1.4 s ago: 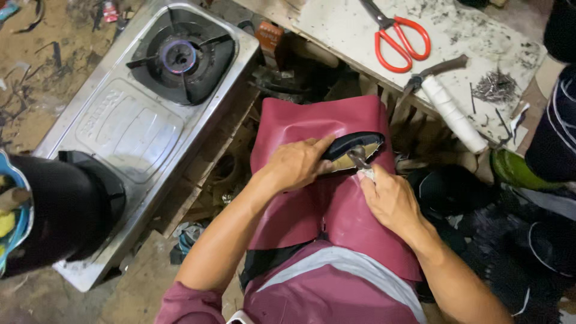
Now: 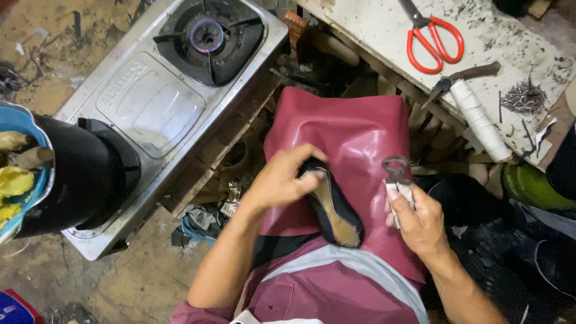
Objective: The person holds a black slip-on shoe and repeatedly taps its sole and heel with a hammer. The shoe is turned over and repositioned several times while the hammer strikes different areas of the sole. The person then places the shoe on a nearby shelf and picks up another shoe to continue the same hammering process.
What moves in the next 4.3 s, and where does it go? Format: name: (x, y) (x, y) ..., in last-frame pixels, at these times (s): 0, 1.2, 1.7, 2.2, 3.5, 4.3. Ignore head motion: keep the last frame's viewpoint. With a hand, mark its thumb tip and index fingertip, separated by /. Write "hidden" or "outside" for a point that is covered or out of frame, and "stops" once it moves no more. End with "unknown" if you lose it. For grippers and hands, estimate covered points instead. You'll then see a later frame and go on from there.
black slip-on shoe on a wooden last: (331, 205) (367, 222) (360, 220) (354, 216) (365, 209) (370, 217)
metal pincers with white-wrapped handles: (398, 184) (400, 209) (401, 217) (368, 205) (397, 198) (405, 202)
left hand: (316, 177)/(320, 160) (373, 214)/(384, 176) (359, 167)/(373, 177) (348, 161)/(361, 169) (377, 184)/(385, 156) (387, 189)/(392, 166)
right hand: (393, 194)/(385, 195) (397, 222)/(402, 234) (402, 228)/(397, 234) (366, 210)/(374, 213) (395, 212)/(397, 182) (408, 223)/(406, 187)

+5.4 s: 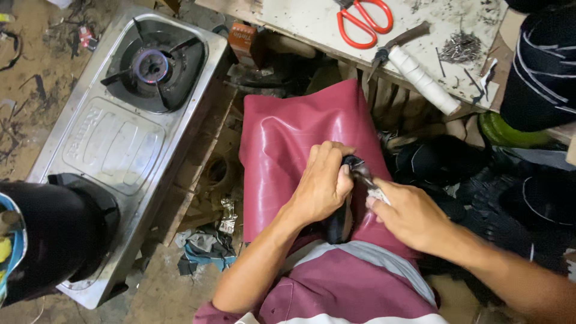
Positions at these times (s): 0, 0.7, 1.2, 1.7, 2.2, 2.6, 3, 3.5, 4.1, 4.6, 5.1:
black slip-on shoe on a wooden last: (342, 200) (344, 205) (337, 204) (331, 195) (324, 194) (282, 164) (282, 137) (291, 145) (287, 142) (290, 144) (278, 151)
metal pincers with white-wrapped handles: (372, 187) (374, 193) (370, 194) (381, 194) (337, 188) (315, 179) (309, 165) (323, 167) (301, 176) (303, 182) (317, 200)
left hand: (345, 172)/(352, 151) (349, 180)/(357, 158) (338, 170)/(346, 160) (312, 147)/(329, 149) (297, 145)/(314, 144) (266, 158)/(269, 137) (268, 153)/(258, 128) (290, 171)/(281, 145) (273, 164)/(269, 142) (277, 172)/(276, 151) (246, 168)/(249, 150)
right hand: (372, 201)/(372, 197) (372, 203)/(380, 211) (375, 209)/(377, 211) (365, 191)/(359, 195) (333, 195)/(341, 194) (309, 189)/(309, 195) (306, 179)/(305, 178) (328, 181)/(315, 157) (302, 188)/(293, 160) (305, 195)/(296, 164) (328, 214)/(310, 183)

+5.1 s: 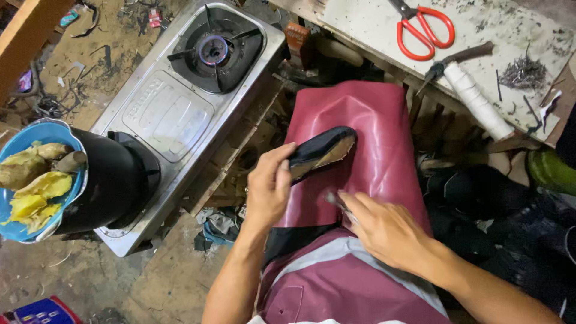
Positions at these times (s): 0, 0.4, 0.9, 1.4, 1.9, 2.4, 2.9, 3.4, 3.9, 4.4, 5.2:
black slip-on shoe on a wooden last: (320, 154) (345, 140) (343, 139) (345, 139) (343, 138) (345, 138) (349, 142) (361, 144) (362, 145) (361, 145) (324, 101)
metal pincers with white-wrapped handles: (346, 210) (373, 227) stops
hammer with white-wrapped handle: (472, 94) (472, 94) (472, 79) (367, 163) (352, 164) (366, 172) (399, 161) (425, 159) (491, 173) (426, 169) (396, 205)
left hand: (286, 164)/(292, 148) (321, 161)/(312, 121) (324, 165)/(321, 135) (327, 169)/(308, 131) (327, 168)/(309, 131) (328, 167)/(310, 130) (326, 172)/(314, 137) (333, 153)/(340, 128) (330, 157)/(336, 131) (331, 155)/(338, 127) (311, 116)/(343, 118)
right hand: (356, 225)/(344, 191) (418, 166)/(421, 144) (478, 98)/(488, 76) (373, 183)/(376, 170) (351, 182)/(347, 163) (351, 177)/(352, 155) (397, 183)/(402, 165) (415, 186)/(419, 173) (462, 184)/(471, 156) (411, 192)/(422, 193) (372, 207)/(378, 199)

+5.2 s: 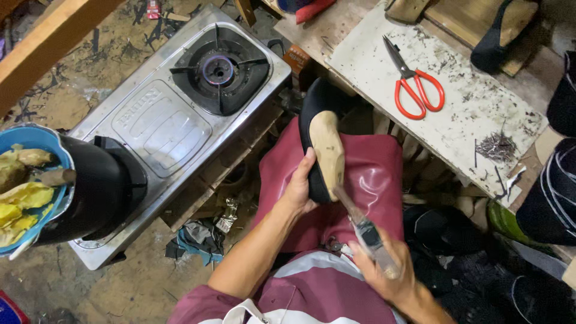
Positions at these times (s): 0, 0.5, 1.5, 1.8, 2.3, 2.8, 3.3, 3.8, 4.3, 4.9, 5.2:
black slip-on shoe on a wooden last: (323, 142) (317, 156) (354, 164) (418, 101) (483, 13) (481, 5) stops
hammer with white-wrapped handle: (376, 248) (402, 207) (454, 135) stops
bare wooden shoe last: (407, 9) (407, 9) (407, 9) (407, 9) (407, 9) (407, 9) outside (337, 144) (331, 165) (244, 41) (162, 27)
left hand: (307, 150)/(336, 153) (293, 145)/(335, 155) (344, 186)/(358, 170) (343, 201)/(343, 177) (340, 197)/(343, 187) (343, 199)/(346, 188) (343, 200)/(346, 191) (316, 182)/(315, 151) (309, 164)/(317, 145) (321, 175)/(313, 144) (319, 176)/(311, 146)
right hand: (353, 244)/(359, 236) (391, 219)/(408, 197) (360, 216)/(387, 167) (416, 125)/(454, 98) (473, 4)/outside (438, 12)/outside outside (371, 186)/(358, 167) (354, 184)/(356, 160) (237, 39)/(240, 16) (158, 22)/(163, 9)

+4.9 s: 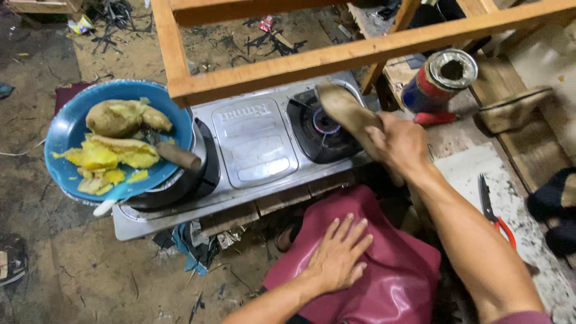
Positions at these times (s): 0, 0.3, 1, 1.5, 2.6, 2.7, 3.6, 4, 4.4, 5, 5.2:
bare wooden shoe last: (356, 121) (304, 75) (382, 171) (361, 284) (385, 290) stops
black fabric shoe upper: outside outside outside outside outside (506, 277) (359, 213) (327, 111) (341, 108) (365, 261) (389, 294)
left hand: (363, 269)/(370, 238) (361, 268)/(368, 238) (358, 251)/(353, 220) (318, 248)/(320, 245) (328, 246)/(330, 230) (355, 260)/(352, 225) (301, 207)/(319, 194) (332, 242)/(336, 229) (331, 241)/(334, 229) (318, 218)/(326, 207) (340, 275)/(349, 252)
right hand: (364, 125)/(375, 109) (314, 82)/(321, 73) (398, 182)/(408, 177) outside/(395, 308) outside outside (391, 270)/(397, 259) (344, 147)/(350, 138) (361, 137)/(369, 135) (421, 304)/(428, 294) outside

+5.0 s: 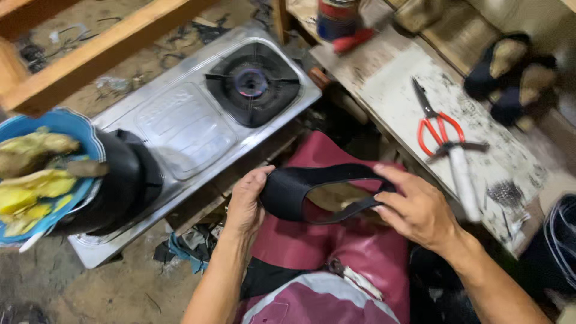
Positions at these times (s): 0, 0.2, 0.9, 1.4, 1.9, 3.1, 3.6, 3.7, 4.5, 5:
bare wooden shoe last: (340, 196) (340, 196) (340, 196) (340, 196) (340, 196) (340, 196) (350, 232) (351, 233) (348, 247) (353, 246)
black fabric shoe upper: (322, 192) (356, 212) (348, 218) (349, 219) (348, 212) (349, 212) (350, 221) (351, 223) (354, 238) (358, 236)
left hand: (263, 170)/(275, 159) (300, 213)/(306, 190) (297, 205)/(300, 202) (299, 208)/(300, 204) (293, 204)/(292, 203) (290, 199)/(286, 201) (280, 212)/(276, 213) (279, 213)/(275, 216) (283, 206)/(282, 209) (286, 205)/(284, 208)
right hand: (379, 208)/(381, 196) (409, 240)/(415, 226) (391, 247)/(409, 230) (388, 252)/(404, 239) (401, 247)/(402, 242) (399, 246)/(404, 232) (397, 251)/(401, 228) (397, 252)/(401, 231) (388, 297)/(397, 260) (401, 288)/(406, 264)

